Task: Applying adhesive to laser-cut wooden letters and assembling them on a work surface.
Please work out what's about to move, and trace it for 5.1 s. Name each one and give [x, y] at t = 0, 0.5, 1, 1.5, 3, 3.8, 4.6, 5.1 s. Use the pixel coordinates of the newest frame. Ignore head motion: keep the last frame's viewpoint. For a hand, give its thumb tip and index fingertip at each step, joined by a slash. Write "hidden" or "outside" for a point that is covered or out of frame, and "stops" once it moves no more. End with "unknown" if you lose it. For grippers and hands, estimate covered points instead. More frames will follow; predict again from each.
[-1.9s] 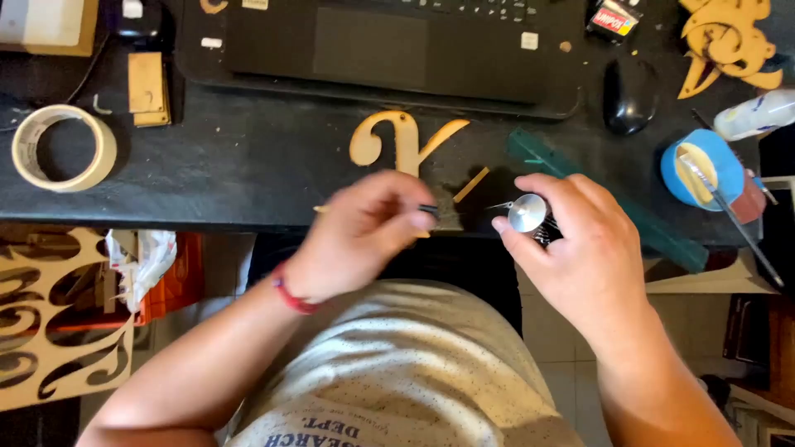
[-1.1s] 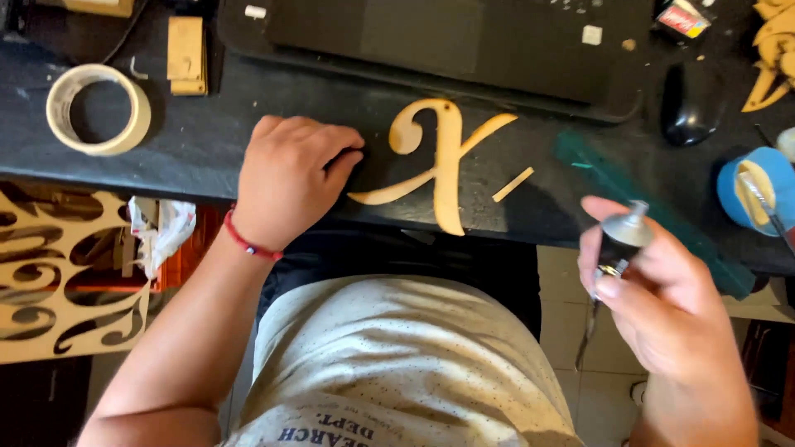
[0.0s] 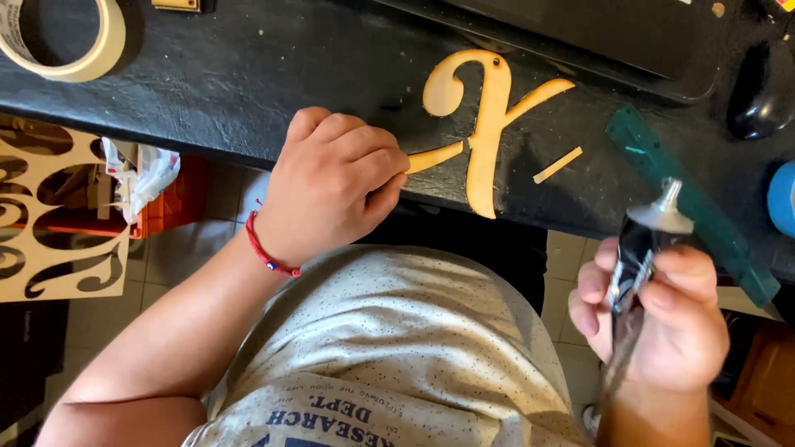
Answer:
black Unipox glue tube: [630, 288] [686, 329] [741, 428] outside outside outside outside outside
large wooden script letter: [489, 124] [488, 159] [468, 138] [473, 150] [659, 267] [664, 262] [671, 268] [676, 269]
left hand: [403, 161]/[401, 169] [479, 120]/[484, 133] [451, 114]/[492, 125] [441, 122]/[506, 139] [605, 283]/[603, 255] [621, 285]/[603, 255] stops
right hand: [647, 295]/[671, 262] [651, 362]/[691, 318] [709, 397]/[700, 348] outside outside [766, 389]/outside [778, 403]/outside outside

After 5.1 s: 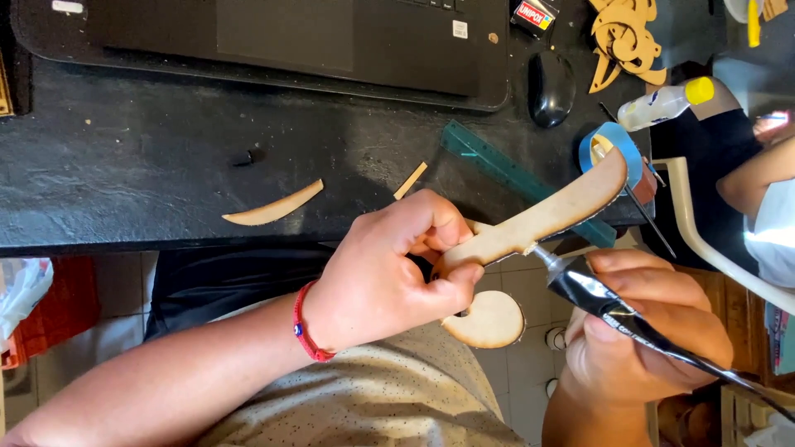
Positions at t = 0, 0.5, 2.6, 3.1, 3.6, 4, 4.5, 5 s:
black Unipox glue tube: [646, 333] [649, 329] hidden [615, 238] [642, 266] [627, 266] [613, 266] [562, 285]
large wooden script letter: [492, 243] [491, 243] [252, 173] [433, 206] [407, 190] [420, 306] [306, 158] [363, 194]
left hand: [464, 271]/[437, 249] [464, 271]/[434, 249] [223, 202]/[157, 223] [377, 208]/[342, 224] [348, 203]/[330, 196] [373, 294]/[375, 296] [250, 173]/[247, 138] [330, 190]/[344, 168]

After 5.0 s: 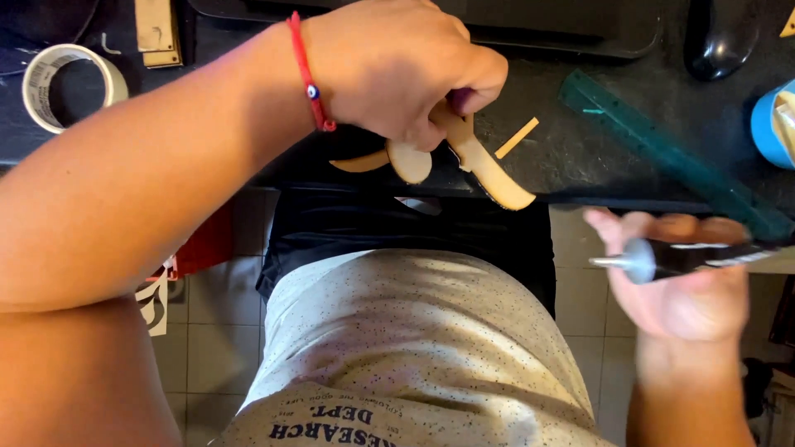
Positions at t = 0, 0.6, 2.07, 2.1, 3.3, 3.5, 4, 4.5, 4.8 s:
black Unipox glue tube: [702, 256] [589, 205] [787, 284] [785, 283] [483, 206] [500, 207] [623, 132] [512, 42] [518, 50]
large wooden script letter: [460, 134] [460, 142] [548, 107] [550, 107] [436, 117] [435, 120] [435, 122] [433, 125] [442, 127]
curved wooden letter tail piece: [363, 163] [363, 163] [363, 163] [363, 163] [360, 152] [368, 152] [380, 152] [386, 151] [387, 149]
left hand: [427, 129]/[444, 102] [421, 129]/[459, 112] [500, 19]/outside [499, 23]/outside [350, 156]/[334, 166] [358, 159]/[342, 168] [372, 160]/[354, 165] [374, 156]/[360, 163] [378, 155]/[363, 160]
right hand: [698, 274]/[706, 235] [576, 236]/[563, 212] [713, 298]/[721, 316] [710, 296]/[716, 320] [422, 240]/[426, 228] [438, 245]/[440, 228] [650, 140]/[635, 126] [492, 63]/[484, 54] [497, 72]/[499, 37]

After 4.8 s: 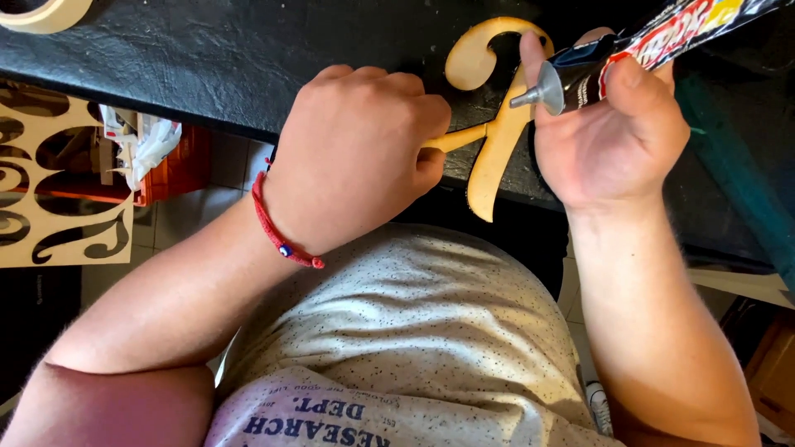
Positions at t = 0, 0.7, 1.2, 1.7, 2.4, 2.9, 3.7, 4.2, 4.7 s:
black Unipox glue tube: [658, 47] [653, 45] [649, 46] [651, 42] [646, 46] [654, 50] [626, 51] [617, 43] [610, 50]
large wooden script letter: [511, 119] [509, 120] [511, 119] [512, 117] [511, 117] [509, 118] [502, 139] stops
curved wooden letter tail piece: [447, 142] [459, 139] [464, 138] [465, 134] [467, 131] [472, 132] [420, 151] [450, 136] [448, 135]
left hand: [428, 141]/[408, 145] [439, 153]/[411, 146] [435, 155]/[419, 153] [442, 152]/[458, 131] [438, 154]/[456, 126] [463, 204]/[470, 134] [492, 269]/[491, 152] [425, 159]/[444, 143] [428, 166]/[445, 151]
right hand: [616, 70]/[637, 22] [608, 67]/outside [604, 70]/[628, 11] [605, 69]/[624, 15] [597, 73]/[621, 13] [593, 82]/[608, 64] [555, 96]/[553, 87] [548, 93]/[546, 84] [540, 101]/[537, 95]

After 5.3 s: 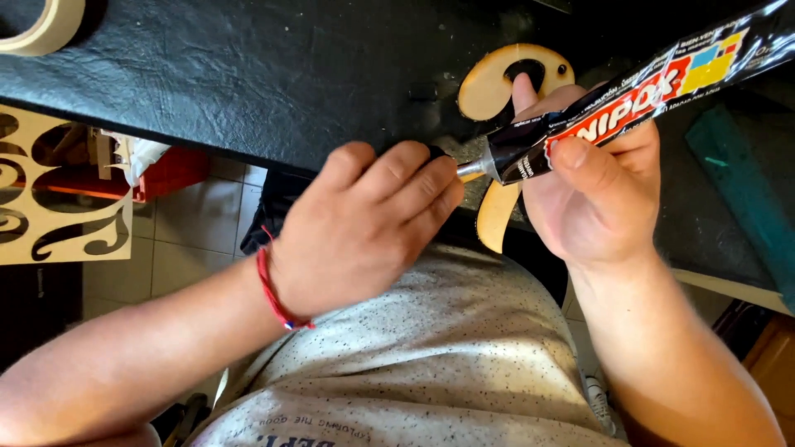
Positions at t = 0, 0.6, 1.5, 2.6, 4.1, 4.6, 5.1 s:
black Unipox glue tube: [640, 102] [668, 79] [642, 144] [667, 149] [652, 155] [643, 156] [752, 130]
large wooden script letter: [506, 189] [514, 160] [524, 155] stops
left hand: [440, 210]/[463, 179] [440, 225]/[468, 166] [450, 225]/[458, 201] [450, 230]/[460, 197] [449, 231]/[460, 200] [447, 229]/[460, 198] [440, 231]/[457, 199]
right hand: [562, 144]/[561, 138] [605, 114]/[616, 64] [550, 145]/[551, 181] [566, 147]/[567, 190] [550, 159]/[555, 201] [533, 162]/[540, 206] [675, 126]/[684, 149]

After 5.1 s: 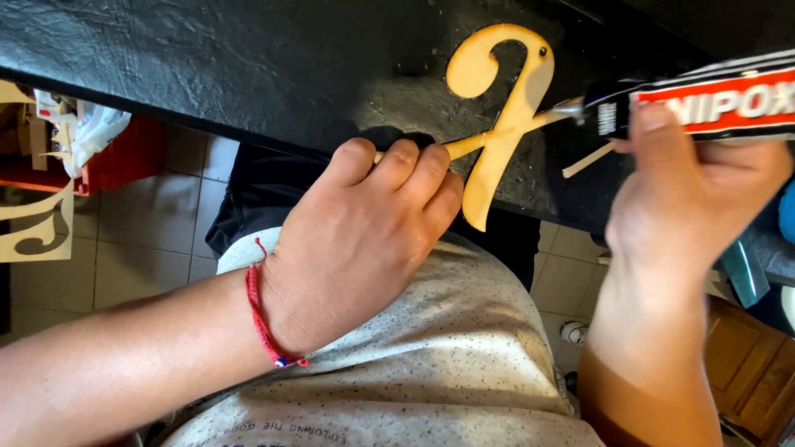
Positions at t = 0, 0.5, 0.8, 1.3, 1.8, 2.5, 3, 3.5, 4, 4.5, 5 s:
black Unipox glue tube: [708, 107] [728, 116] [740, 137] [666, 182] [645, 189] [758, 180] [736, 190] [716, 198] stops
curved wooden letter tail piece: [456, 149] [455, 149] [462, 149] [474, 152] [491, 158] [478, 164] [425, 185] [425, 185] hidden hidden hidden
small thin wooden strip: [589, 159] [589, 159] [589, 159] [589, 159] [589, 159] [589, 159] [589, 159] [597, 152] [497, 162] [531, 189] [518, 148]
left hand: [430, 204]/[445, 173] [423, 201]/[444, 180] [420, 192]/[420, 199] [432, 194]/[424, 196] [453, 191]/[447, 179] [437, 197]/[440, 175] [548, 167]/[541, 190] [565, 151]/[537, 162] [463, 137]/[458, 168] [493, 175]/[513, 174] [514, 162]/[492, 171]
right hand: [642, 104]/[651, 125] [672, 111]/[686, 121] [794, 139]/[754, 93] [622, 183]/[640, 152] [583, 179]/[600, 164] outside outside [726, 248]/[709, 186] [704, 207]/[701, 181] [684, 195]/[686, 173] [516, 140]/[530, 130]

